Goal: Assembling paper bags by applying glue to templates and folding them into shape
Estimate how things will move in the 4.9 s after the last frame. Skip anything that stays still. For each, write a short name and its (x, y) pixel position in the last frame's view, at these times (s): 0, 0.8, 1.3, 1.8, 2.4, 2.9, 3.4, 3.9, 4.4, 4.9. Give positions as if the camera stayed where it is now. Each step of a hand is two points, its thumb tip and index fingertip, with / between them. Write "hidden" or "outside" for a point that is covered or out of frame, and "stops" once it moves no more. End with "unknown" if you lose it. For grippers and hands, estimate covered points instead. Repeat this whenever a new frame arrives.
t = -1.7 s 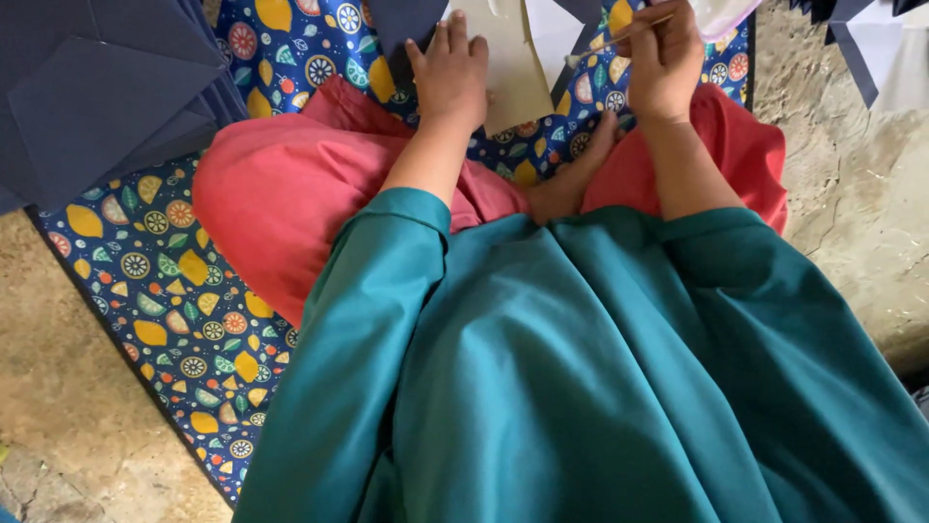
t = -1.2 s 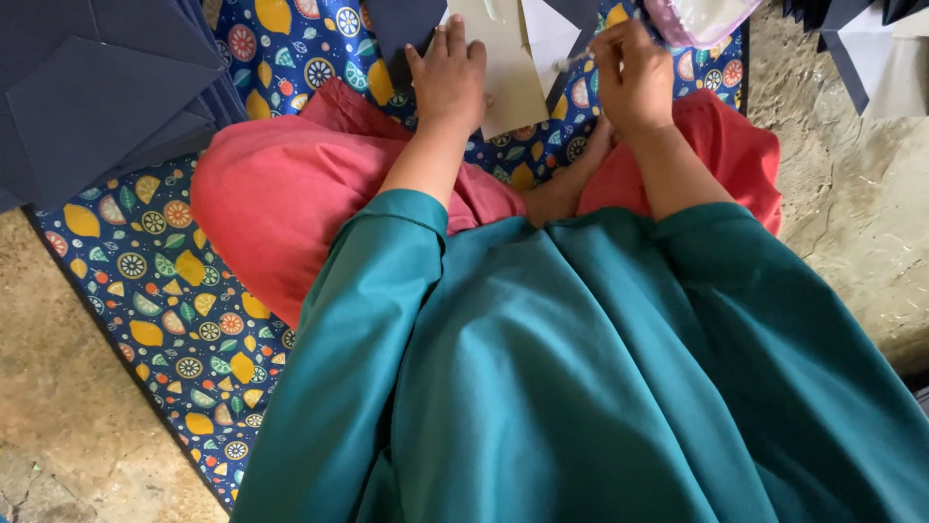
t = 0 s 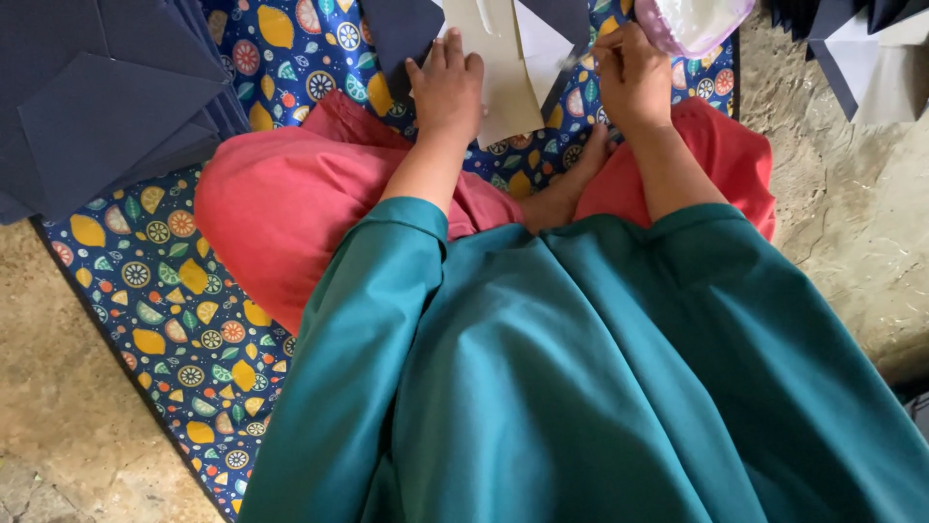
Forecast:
wooden glue stick applicator: (594, 54) (688, 15) (699, 15) (625, 40) (625, 38) (626, 38) (626, 36) (616, 44) (580, 74) (568, 88)
navy POLO paper bag: (491, 35) (484, 17) stops
right hand: (606, 48)/(601, 47) (705, 15)/(702, 7) (725, 14)/(725, 7) (640, 31)/(637, 27) (633, 32)/(631, 29) (638, 30)/(634, 28) (640, 30)/(635, 29) (623, 36)/(623, 36) (580, 69)/(579, 68) (578, 74)/(579, 74)

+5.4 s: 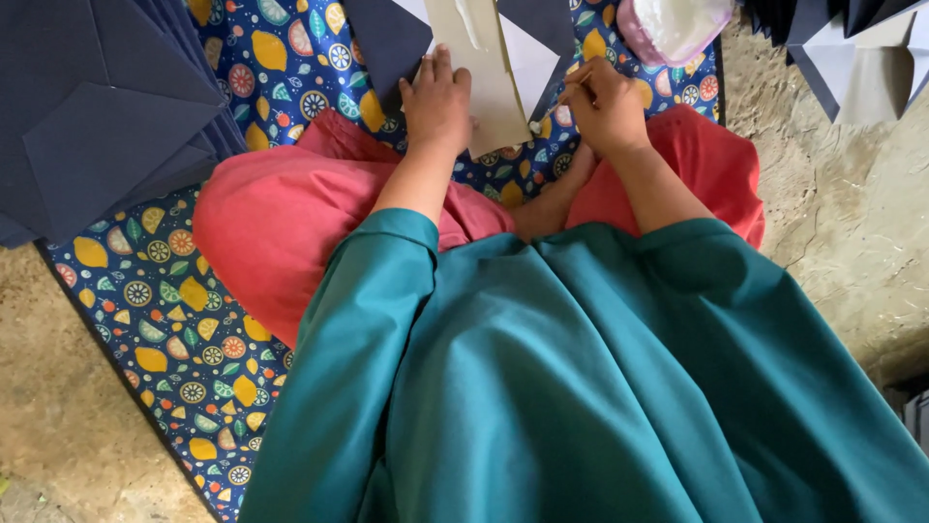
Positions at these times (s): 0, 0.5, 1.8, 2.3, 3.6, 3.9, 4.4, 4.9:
wooden glue stick applicator: (572, 89) (533, 121) (504, 130) (513, 120) (707, 15) (687, 24) (464, 99) (423, 94)
left hand: (474, 121)/(461, 75) (472, 120)/(460, 76) (471, 119)/(460, 73) (470, 116)/(462, 72) (473, 121)/(462, 75) (471, 111)/(462, 72) (431, 49)/(444, 29) (427, 19)/(440, 33)
right hand: (577, 82)/(573, 80) (536, 111)/(534, 108) (511, 124)/(505, 121) (522, 109)/(521, 105) (734, 25)/(726, 13) (723, 30)/(728, 27) (474, 91)/(475, 88) (433, 89)/(429, 92)

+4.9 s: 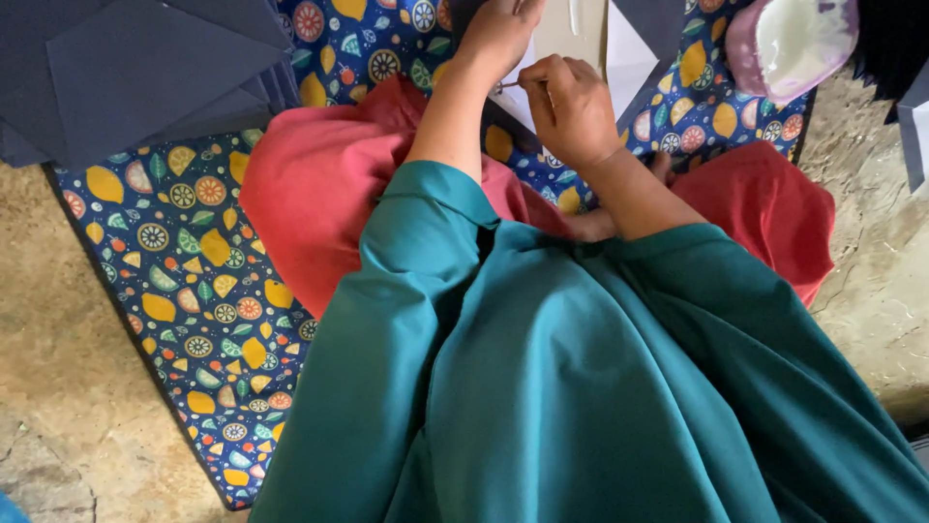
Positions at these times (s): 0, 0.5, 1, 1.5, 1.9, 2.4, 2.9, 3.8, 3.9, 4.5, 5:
wooden glue stick applicator: (523, 83) (599, 67) (509, 98) (554, 112) (513, 117) (561, 146) (539, 88) (528, 116) (523, 116) (548, 142) (621, 122)
left hand: outside/(542, 8) outside (544, 1)/outside (549, 1)/outside (546, 4)/(540, 3) (549, 2)/outside (547, 3)/(545, 1) (546, 7)/(543, 8) stops
right hand: (536, 79)/(530, 82) (622, 56)/(617, 60) (522, 92)/(523, 95) (571, 101)/(569, 104) (526, 110)/(527, 111) (576, 140)/(573, 137) (557, 87)/(554, 82) (545, 108)/(540, 106) (539, 110)/(534, 108) (566, 125)/(561, 127) (646, 111)/(635, 112)

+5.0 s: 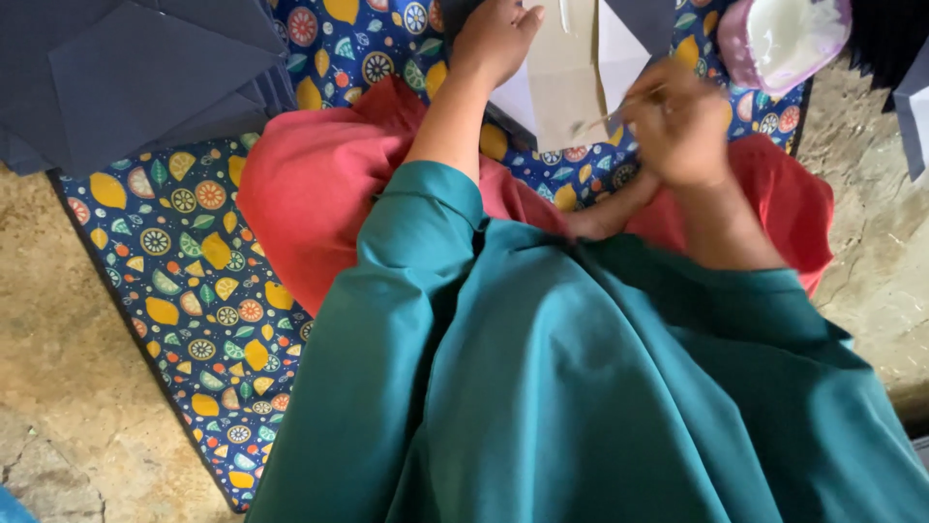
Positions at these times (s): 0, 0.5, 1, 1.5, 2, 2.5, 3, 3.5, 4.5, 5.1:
wooden glue stick applicator: (613, 115) (569, 139) (602, 134) (817, 47) (779, 72) (777, 77) hidden hidden (799, 62) (799, 62)
navy POLO paper bag: (563, 26) (568, 27) (568, 29) (556, 9) outside outside outside outside outside outside
left hand: (537, 9)/(531, 8) (539, 10)/(524, 28) (538, 13)/(528, 24) (536, 22)/outside (541, 62)/(536, 19) (536, 57)/(538, 15) (545, 42)/(542, 7) (554, 48)/(542, 14) (525, 41)/outside (537, 31)/outside
right hand: (637, 102)/(626, 103) (580, 134)/(578, 130) (622, 124)/(616, 128) (852, 65)/(858, 57) (818, 81)/(816, 62) (822, 82)/(833, 53) outside outside outside outside

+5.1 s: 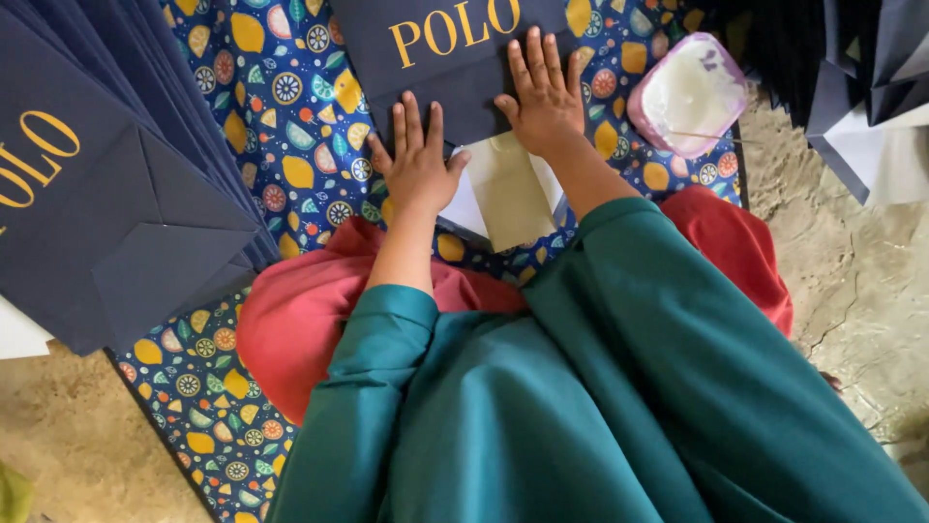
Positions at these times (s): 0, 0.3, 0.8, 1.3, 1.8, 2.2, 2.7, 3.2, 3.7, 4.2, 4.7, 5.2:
left hand: (465, 154)/(434, 104) (463, 150)/(431, 105) (471, 157)/(440, 105) (472, 160)/(442, 106) (472, 158)/(440, 105) (471, 142)/(441, 104) (477, 170)/(439, 109) (462, 158)/(439, 106) (460, 155)/(462, 112) (463, 152)/(462, 110) stops
right hand: (496, 94)/(512, 42) (494, 91)/(512, 40) (489, 100)/(510, 40) (500, 103)/(506, 47) (514, 150)/(506, 96) (532, 211)/(488, 175) (521, 130)/(515, 87) (484, 198)/(493, 135) (476, 180)/(486, 119) (480, 170)/(486, 110) stops

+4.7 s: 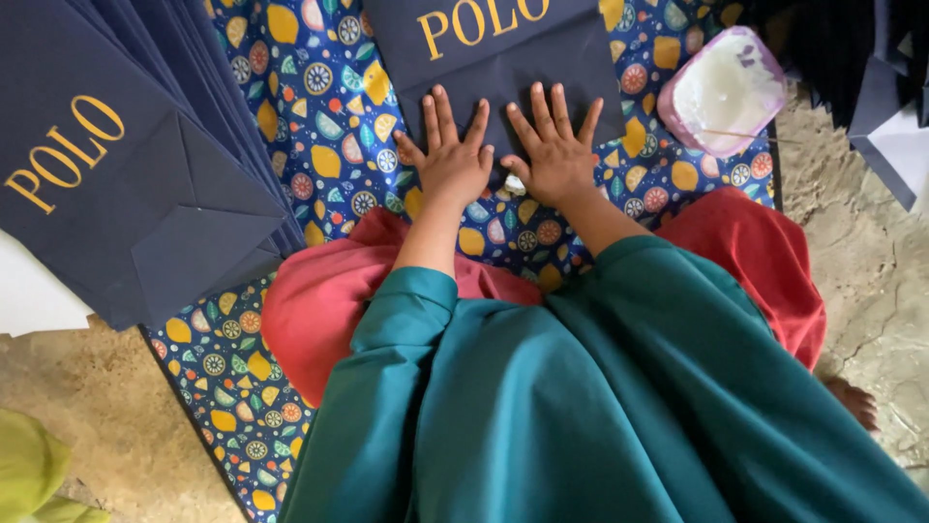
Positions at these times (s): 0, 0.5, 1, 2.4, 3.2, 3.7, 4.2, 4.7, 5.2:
navy POLO paper bag: (496, 61) (493, 58) (496, 51) (489, 46) (491, 49) (486, 43) (490, 42) (490, 55) (498, 71)
small crumpled white cloth: (514, 183) (514, 183) (514, 194) outside (538, 102) outside (523, 105) (526, 98) (589, 112)
right hand: (500, 160)/(510, 102) (501, 157)/(511, 100) (502, 207)/(502, 130) (581, 11)/outside (546, 103)/(545, 104) outside (540, 98)/(538, 101) (542, 109)/(525, 106) (605, 125)/(586, 114)

